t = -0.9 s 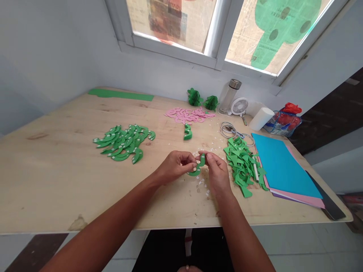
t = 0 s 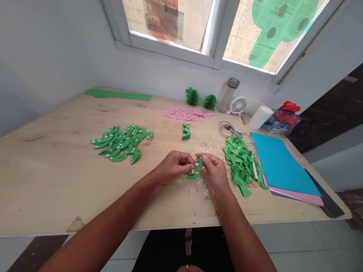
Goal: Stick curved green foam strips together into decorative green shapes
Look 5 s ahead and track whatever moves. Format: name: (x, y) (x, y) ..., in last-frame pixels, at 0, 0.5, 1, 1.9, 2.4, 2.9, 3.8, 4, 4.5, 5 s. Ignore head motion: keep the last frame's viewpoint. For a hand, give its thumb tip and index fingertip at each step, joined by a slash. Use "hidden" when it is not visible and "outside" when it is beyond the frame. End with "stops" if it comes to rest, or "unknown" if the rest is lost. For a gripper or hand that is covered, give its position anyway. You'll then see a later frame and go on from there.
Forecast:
curved green foam strip assembly: (196, 172) (197, 171) (196, 171) (196, 174) (194, 175) (194, 168) (192, 154) (192, 154) stops
left hand: (196, 168)/(193, 172) (196, 169)/(193, 172) (195, 169)/(194, 172) (196, 171)/(191, 174) (195, 173)/(191, 174) (194, 167)/(191, 168) (191, 156)/(189, 159) (192, 156)/(189, 159) (193, 155)/(190, 158) (194, 158)/(192, 160)
right hand: (203, 156)/(196, 155) (202, 156)/(196, 156) (201, 156)/(196, 158) (204, 155)/(196, 155) (202, 159)/(198, 159) (205, 155)/(199, 154) (195, 162)/(191, 162) (195, 162)/(191, 162) (195, 163)/(192, 161) (197, 161)/(191, 164)

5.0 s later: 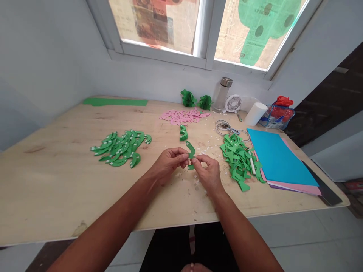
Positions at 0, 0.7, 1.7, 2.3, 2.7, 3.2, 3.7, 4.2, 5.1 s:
curved green foam strip assembly: (191, 155) (189, 153) (186, 154) (188, 153) (188, 156) (187, 158) (186, 162) stops
left hand: (190, 157)/(189, 159) (188, 154)/(186, 157) (189, 158)/(184, 161) (188, 155)/(185, 156) (187, 157)/(184, 158) (185, 158)/(183, 159) (185, 159)/(182, 161) (184, 162)/(182, 164) (185, 166)/(184, 168)

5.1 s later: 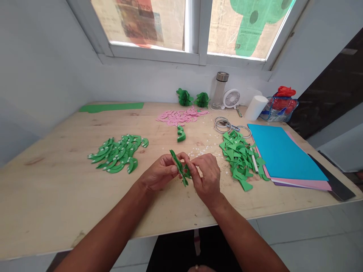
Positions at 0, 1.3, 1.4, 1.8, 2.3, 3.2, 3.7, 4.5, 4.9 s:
curved green foam strip assembly: (181, 168) (183, 175) (183, 175) (184, 172) (177, 165) (181, 160) (182, 159) (183, 161) (184, 161)
left hand: (179, 170)/(179, 172) (180, 177)/(182, 177) (180, 176)/(183, 177) (181, 174)/(183, 175) (176, 165)/(177, 164) (179, 162)/(178, 161) (180, 161)/(179, 161) (183, 163)/(181, 162) (183, 164)/(182, 163)
right hand: (191, 165)/(188, 169) (188, 165)/(185, 171) (188, 165)/(185, 170) (189, 164)/(185, 168) (200, 165)/(195, 168) (188, 166)/(185, 167) stops

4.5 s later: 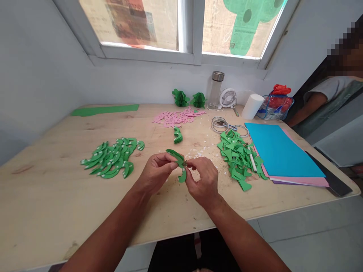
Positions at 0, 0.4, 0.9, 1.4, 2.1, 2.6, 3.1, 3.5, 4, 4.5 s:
curved green foam strip assembly: (180, 163) (181, 164) (181, 164) (182, 163) (177, 159) (172, 155) (172, 157) (172, 160) stops
left hand: (179, 165)/(177, 165) (179, 166)/(178, 165) (180, 167)/(178, 165) (180, 167)/(178, 164) (175, 159)/(172, 159) (168, 155)/(165, 154) (169, 158)/(168, 156) (168, 161)/(167, 160) (170, 161)/(167, 163) (170, 161)/(167, 164)

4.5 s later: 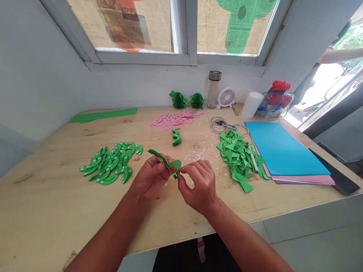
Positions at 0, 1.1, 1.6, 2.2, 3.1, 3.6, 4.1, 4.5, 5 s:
left hand: (166, 166)/(163, 169) (167, 165)/(166, 163) (165, 166)/(164, 165) (164, 169)/(164, 166) (158, 171)/(159, 168) (160, 171)/(161, 168) (164, 166)/(163, 165) (165, 162)/(164, 159) (171, 164)/(169, 163)
right hand: (181, 175)/(180, 176) (183, 173)/(179, 176) (189, 170)/(184, 173) (183, 173)/(180, 175) (180, 178)/(178, 177) (180, 174)/(178, 178) (178, 175)/(183, 177) (182, 173)/(183, 176) (185, 169)/(185, 158)

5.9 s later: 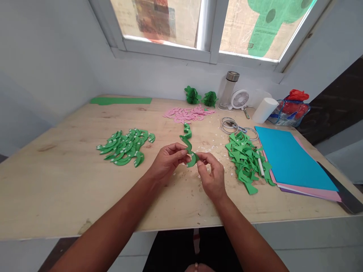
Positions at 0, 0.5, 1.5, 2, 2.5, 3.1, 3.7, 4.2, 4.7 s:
curved green foam strip assembly: (189, 151) (192, 153) (191, 151) (192, 152) (191, 151) (190, 151) (190, 151) (193, 152) (200, 149)
left hand: (189, 153)/(187, 152) (191, 154)/(191, 154) (189, 152)/(188, 154) (191, 153)/(189, 154) (191, 153)/(188, 154) (187, 151)/(185, 150) (188, 152)/(186, 151) (186, 148)/(183, 144) (197, 161)/(197, 156)
right hand: (199, 163)/(193, 158) (195, 161)/(194, 158) (196, 159)/(191, 159) (197, 159)/(193, 164) (196, 160)/(191, 161) (192, 164)/(192, 152) (193, 161)/(193, 154) (196, 161)/(194, 155) (201, 158)/(202, 150)

